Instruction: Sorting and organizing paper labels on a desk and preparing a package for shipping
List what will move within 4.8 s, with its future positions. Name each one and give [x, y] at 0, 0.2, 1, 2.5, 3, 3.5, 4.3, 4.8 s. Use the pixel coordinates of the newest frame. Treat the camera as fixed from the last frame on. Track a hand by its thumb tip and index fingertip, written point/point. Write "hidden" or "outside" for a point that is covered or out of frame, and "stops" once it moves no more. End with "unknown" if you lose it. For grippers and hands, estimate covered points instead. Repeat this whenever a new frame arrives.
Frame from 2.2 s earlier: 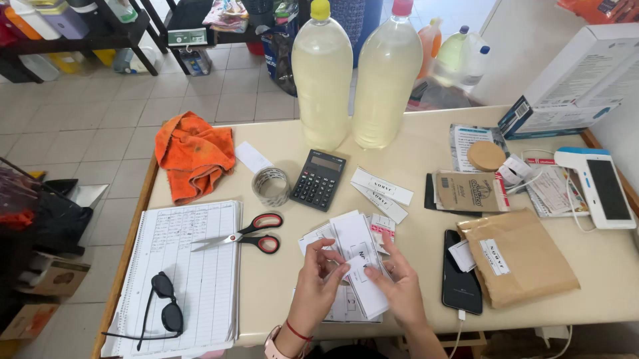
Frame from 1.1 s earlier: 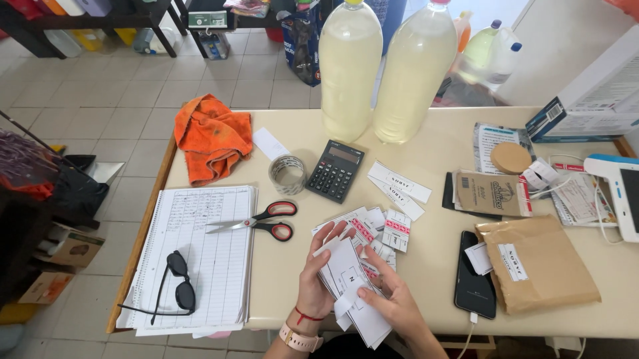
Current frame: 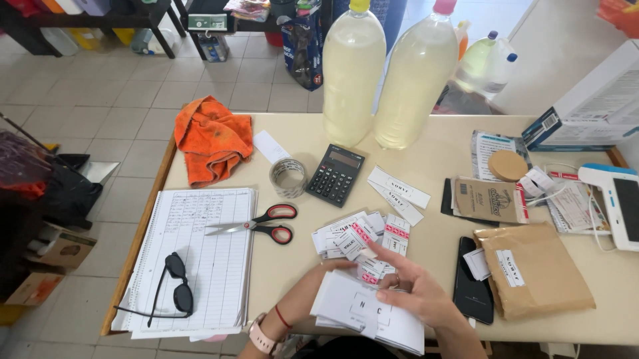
thick stack of white labels: [367, 311] [351, 321] [356, 313] [239, 305] stops
thin bundle of white labels: hidden hidden hidden [292, 270] [290, 271] [278, 268] [275, 266] [282, 263]
left hand: [349, 298]/[354, 266] [344, 272]/[351, 269] [347, 300]/[356, 302] [287, 269]/[273, 255] [278, 264]/[273, 267] [276, 280]/[275, 276] [276, 276]/[271, 278] [272, 284]/[275, 260]
right hand: [376, 296]/[371, 245] [365, 299]/[369, 242] [358, 285]/[354, 243] [275, 238]/[268, 208] [277, 233]/[280, 205] [282, 260]/[281, 232] [282, 261]/[281, 235] [287, 289]/[269, 252]

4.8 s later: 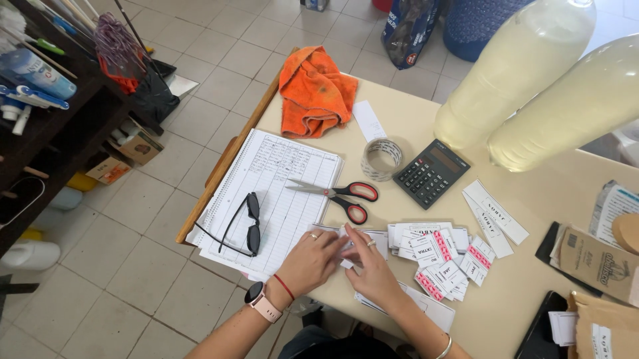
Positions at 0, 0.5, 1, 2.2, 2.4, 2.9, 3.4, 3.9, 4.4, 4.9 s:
thin bundle of white labels: [354, 242] [356, 246] [346, 273] [341, 267] [339, 274] [352, 280] [351, 289] [363, 292] [369, 288] [365, 292]
left hand: [339, 258]/[349, 237] [339, 258]/[348, 242] [327, 298]/[341, 263] [338, 287]/[346, 266] [332, 307]/[347, 280] [337, 278]/[344, 269] [351, 279]/[348, 279] [361, 286]/[354, 281] [368, 280]/[360, 272] [369, 273]/[373, 274]
right hand: [350, 268]/[345, 227] [346, 269]/[349, 229] [354, 311]/[343, 273] [358, 269]/[346, 236] [357, 272]/[344, 239] [377, 262]/[371, 255] [370, 281]/[362, 276] [364, 286]/[368, 261] [382, 274]/[380, 270] [385, 286]/[380, 285]

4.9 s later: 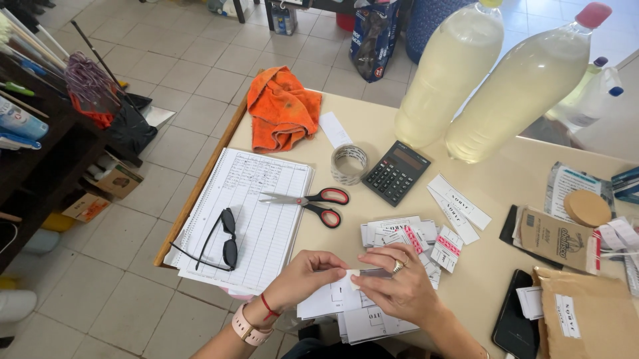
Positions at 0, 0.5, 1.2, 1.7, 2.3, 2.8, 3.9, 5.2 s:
thick stack of white labels: [377, 321] [377, 321] [412, 307] [382, 285] [354, 262] [320, 268] stops
thin bundle of white labels: [341, 290] [349, 283] [461, 256] [447, 312] hidden hidden hidden hidden
bunch of pink-striped labels: [423, 248] [423, 248] [423, 248] [423, 248] [423, 248] [430, 243] [416, 261] [423, 280]
pair of white JABON labels: [458, 206] [458, 206] [458, 206] [458, 206] [458, 206] [455, 198] [508, 199] [513, 196]
single glossy JABON label: hidden hidden hidden hidden hidden hidden [406, 217] [393, 212]
left hand: [345, 272]/[349, 272] [357, 275]/[343, 272] [393, 314]/[394, 296] [373, 312]/[382, 269] [337, 297]/[356, 246] [406, 260]/[416, 220] [397, 227]/[395, 212] [415, 273]/[409, 258]
right hand: [358, 281]/[353, 280] [359, 275]/[358, 264] [466, 269]/[471, 269] [446, 315]/[449, 312] [367, 298]/[364, 283] [440, 215]/[474, 187] [493, 207]/[541, 197] [428, 300]/[432, 297]

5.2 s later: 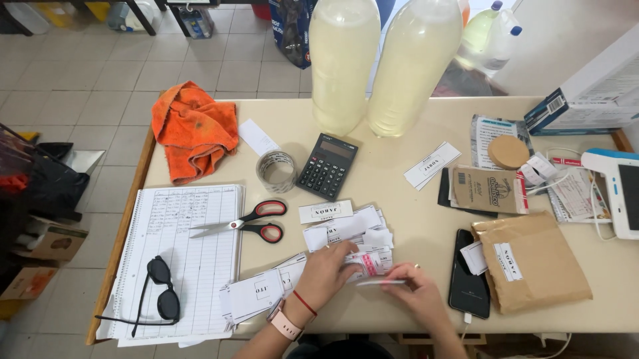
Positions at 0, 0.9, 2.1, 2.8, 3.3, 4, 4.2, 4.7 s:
bunch of pink-striped labels: [373, 269] [380, 288] [368, 289] [369, 296] [369, 304] [361, 290] stops
left hand: [362, 267]/[355, 252] [372, 252]/[372, 227] [343, 276]/[357, 263] [360, 301]/[364, 292] [357, 304]/[365, 298] [362, 309]/[357, 276] [361, 306]/[353, 274] [362, 308]/[359, 280]
right hand: [383, 287]/[386, 283] [387, 294]/[387, 276] [365, 304]/[381, 269] [371, 308]/[389, 282] [378, 310]/[382, 300] [372, 306]/[368, 268] [373, 307]/[370, 269] [375, 308]/[369, 273]

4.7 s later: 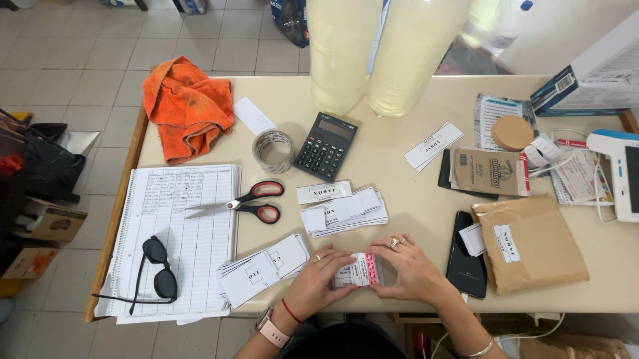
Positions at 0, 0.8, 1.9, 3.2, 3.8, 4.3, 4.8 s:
bunch of pink-striped labels: [356, 270] [355, 273] [357, 269] [381, 279] stops
banded bundle of JABON labels: [342, 211] [342, 211] [342, 211] [341, 209] [359, 229] [367, 244] [366, 252]
left hand: [359, 286]/[355, 259] [348, 270]/[343, 245] [354, 264]/[353, 250] [308, 219]/[312, 201] [326, 234]/[331, 216] [348, 250]/[357, 241] [337, 254]/[340, 248]
right hand: [371, 287]/[366, 252] [367, 292]/[367, 252] [355, 283]/[362, 249] [352, 211]/[360, 183] [375, 235]/[379, 219] [371, 257]/[375, 234] [394, 260]/[396, 249]

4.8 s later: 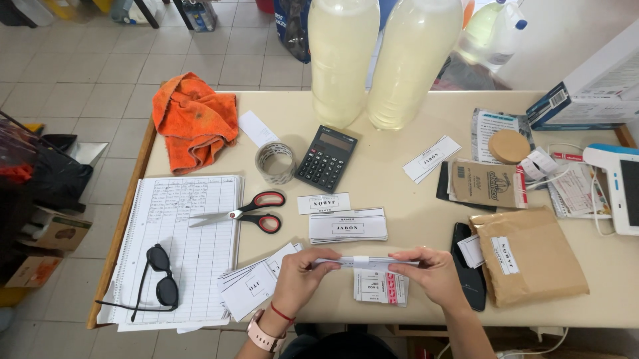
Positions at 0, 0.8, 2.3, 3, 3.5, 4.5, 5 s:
banded bundle of JABON labels: [364, 262] [360, 252] [384, 259] [417, 217] [354, 230] [359, 277] [352, 272]
loose white printed labels: [347, 227] [347, 227] [356, 231] [270, 192] [276, 268] [262, 250] [258, 250]
left hand: [336, 264]/[339, 258] [338, 261]/[341, 252] [344, 240]/[350, 216] [271, 201]/[277, 192] [250, 278]/[266, 257] [264, 271]/[252, 247] [258, 265]/[249, 254]
right hand: [393, 271]/[394, 260] [396, 257]/[396, 252] [406, 260]/[404, 251] [436, 228]/[439, 220] [368, 229]/[361, 228] [361, 278]/[354, 267] [355, 274]/[355, 264]

